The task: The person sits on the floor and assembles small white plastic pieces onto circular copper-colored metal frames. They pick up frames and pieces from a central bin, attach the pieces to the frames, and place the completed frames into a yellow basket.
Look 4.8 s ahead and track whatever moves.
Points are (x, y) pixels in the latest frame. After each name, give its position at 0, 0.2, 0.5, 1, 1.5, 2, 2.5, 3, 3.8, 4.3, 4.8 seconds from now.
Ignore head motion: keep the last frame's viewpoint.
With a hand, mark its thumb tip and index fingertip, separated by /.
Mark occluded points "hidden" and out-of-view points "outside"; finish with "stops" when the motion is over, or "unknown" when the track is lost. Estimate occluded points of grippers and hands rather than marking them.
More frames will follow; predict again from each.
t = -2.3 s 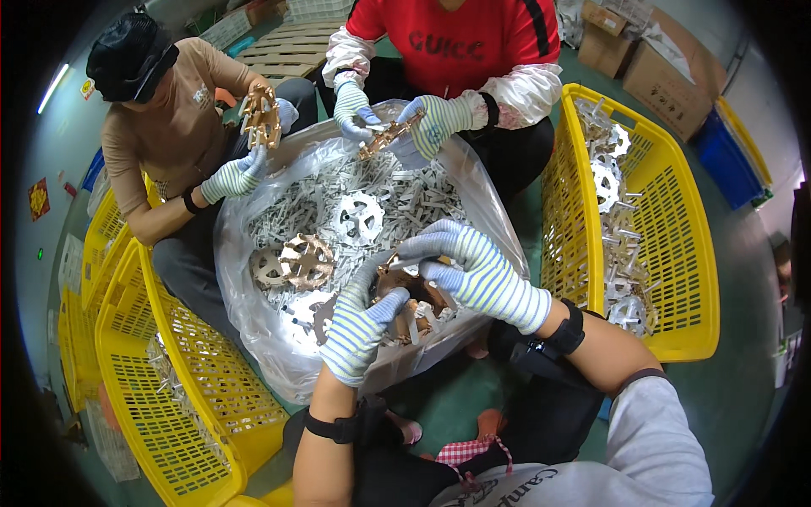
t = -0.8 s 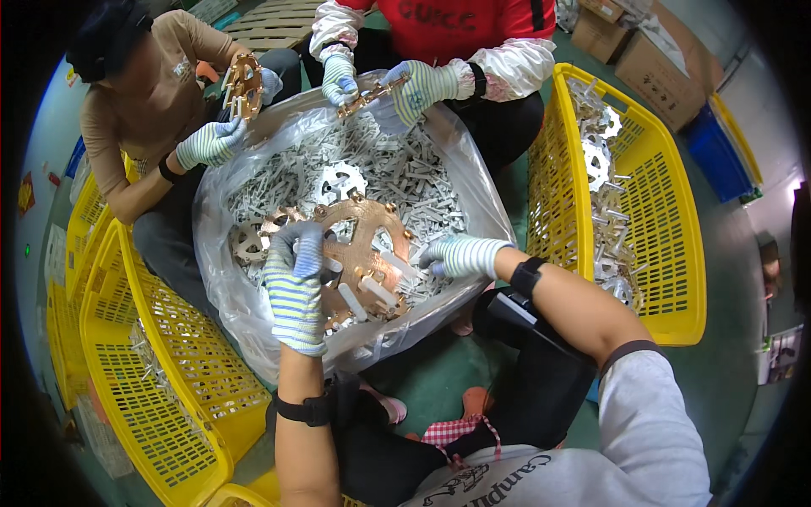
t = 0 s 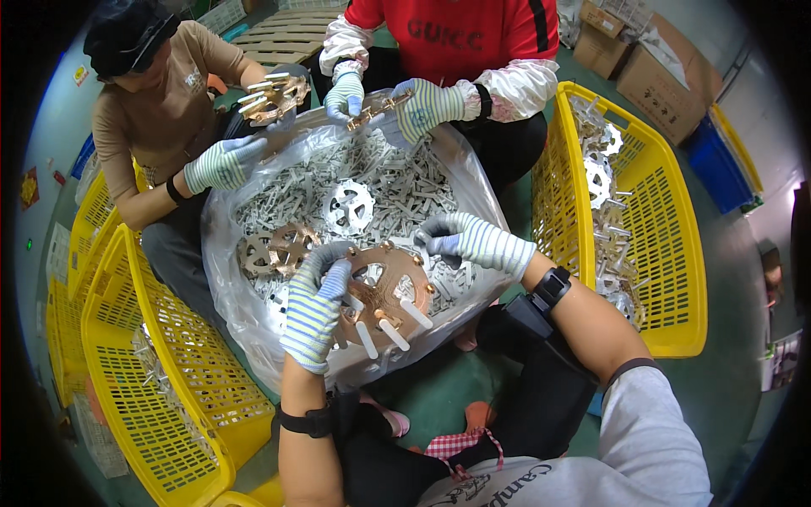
circular copper-colored metal frame: (384, 295) (393, 296) (405, 317) (404, 297) (396, 294) (394, 285) (358, 272) (360, 267) (403, 281) (397, 286) (368, 269)
small white plastic piece: (354, 303) (366, 305) hidden hidden hidden hidden hidden (339, 288) hidden hidden (351, 300)
small white plastic piece: (419, 241) (427, 219) (420, 221) (393, 264) (383, 267) (385, 266) (361, 263) (338, 261) hidden hidden (344, 281)
small white plastic piece: hidden hidden hidden hidden hidden hidden hidden hidden (397, 264) (385, 268) (349, 256)
left hand: (343, 265)/(347, 250) (358, 268)/(364, 251) (381, 273)/(385, 261) (382, 272)/(388, 255) (381, 273)/(385, 246) (388, 278)/(384, 248) (330, 240)/(329, 228) (312, 241)/(313, 226) (380, 265)/(385, 241) (401, 274)/(387, 250) (320, 242)/(326, 231)
right hand: (428, 247)/(419, 242) (432, 230)/(423, 228) (429, 224)/(418, 225) (410, 273)/(404, 255) (396, 282)/(391, 266) (399, 287)/(393, 267) (428, 224)/(418, 214) (424, 309)/(418, 299) (412, 277)/(407, 257) (404, 288)/(397, 273) (438, 282)/(435, 276)

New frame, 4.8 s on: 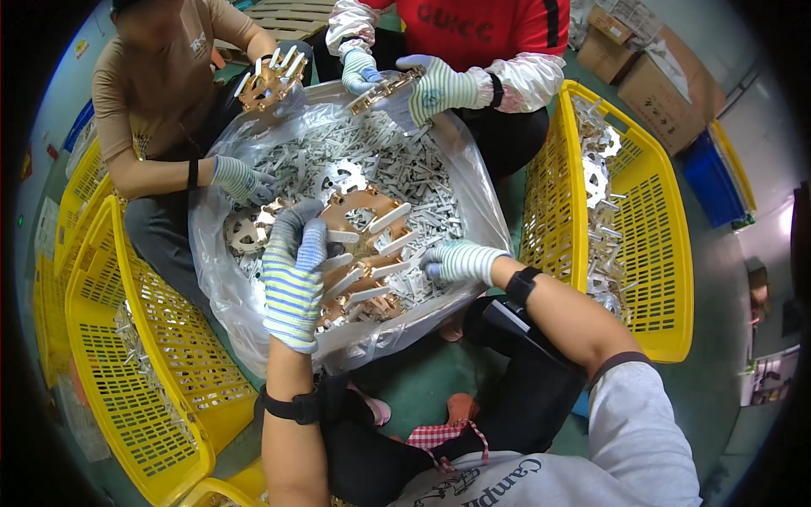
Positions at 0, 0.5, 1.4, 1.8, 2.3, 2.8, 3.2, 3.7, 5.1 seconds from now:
circular copper-colored metal frame: (361, 251) (356, 254) (398, 309) (400, 295) (393, 280) (396, 285) (396, 285) (406, 278) (373, 252)
small white plastic piece: (342, 236) (336, 252) hidden hidden hidden hidden hidden hidden hidden
small white plastic piece: hidden hidden hidden (385, 246) (396, 259) hidden hidden hidden hidden
left hand: (313, 219)/(319, 208) (320, 230)/(319, 218) (381, 257)/(382, 261) (376, 254)/(381, 252) (387, 269)/(388, 242) (398, 268)/(389, 247) (374, 246)/(376, 242) (370, 266)/(366, 233) (315, 237)/(315, 215)
right hand: (428, 269)/(425, 263) (425, 237)/(421, 223) (414, 273)/(398, 264) (406, 257)/(399, 240) (409, 270)/(403, 248) (408, 277)/(404, 252) (403, 273)/(397, 223) (415, 239)/(403, 213) (422, 260)/(391, 232)

